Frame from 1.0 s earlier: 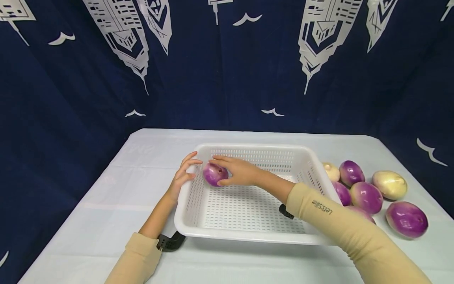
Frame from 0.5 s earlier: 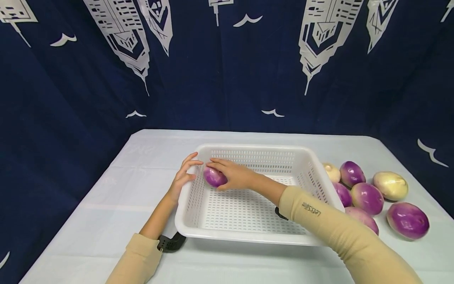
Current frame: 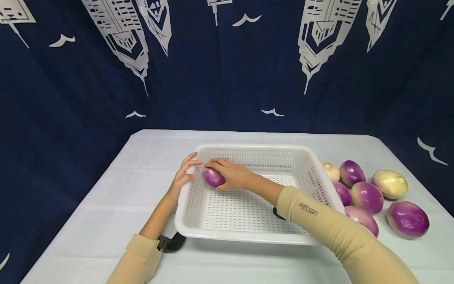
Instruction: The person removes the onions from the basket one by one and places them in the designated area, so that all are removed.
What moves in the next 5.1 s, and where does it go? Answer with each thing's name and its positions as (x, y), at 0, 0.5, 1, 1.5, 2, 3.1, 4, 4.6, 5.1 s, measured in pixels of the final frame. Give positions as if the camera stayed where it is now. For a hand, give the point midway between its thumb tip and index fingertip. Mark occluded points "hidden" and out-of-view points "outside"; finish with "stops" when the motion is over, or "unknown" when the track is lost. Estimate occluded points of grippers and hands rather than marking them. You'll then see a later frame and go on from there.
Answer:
purple onion: (215, 176) (214, 175) (220, 169) (230, 164) (245, 160) (298, 143) (355, 154) (386, 178) (423, 204)
right hand: (216, 178) (215, 179) (221, 172) (231, 168) (244, 165) (293, 147) (355, 152) (388, 175) (427, 197)

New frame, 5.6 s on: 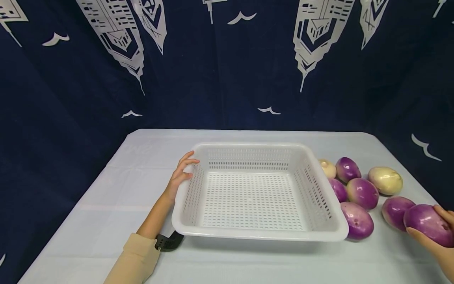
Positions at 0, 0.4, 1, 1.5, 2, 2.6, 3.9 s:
purple onion: (429, 226) (427, 237) (406, 226) (398, 225) (393, 225) stops
right hand: (430, 214) (427, 223) (406, 215) (400, 214) (411, 209) (382, 182) (347, 150)

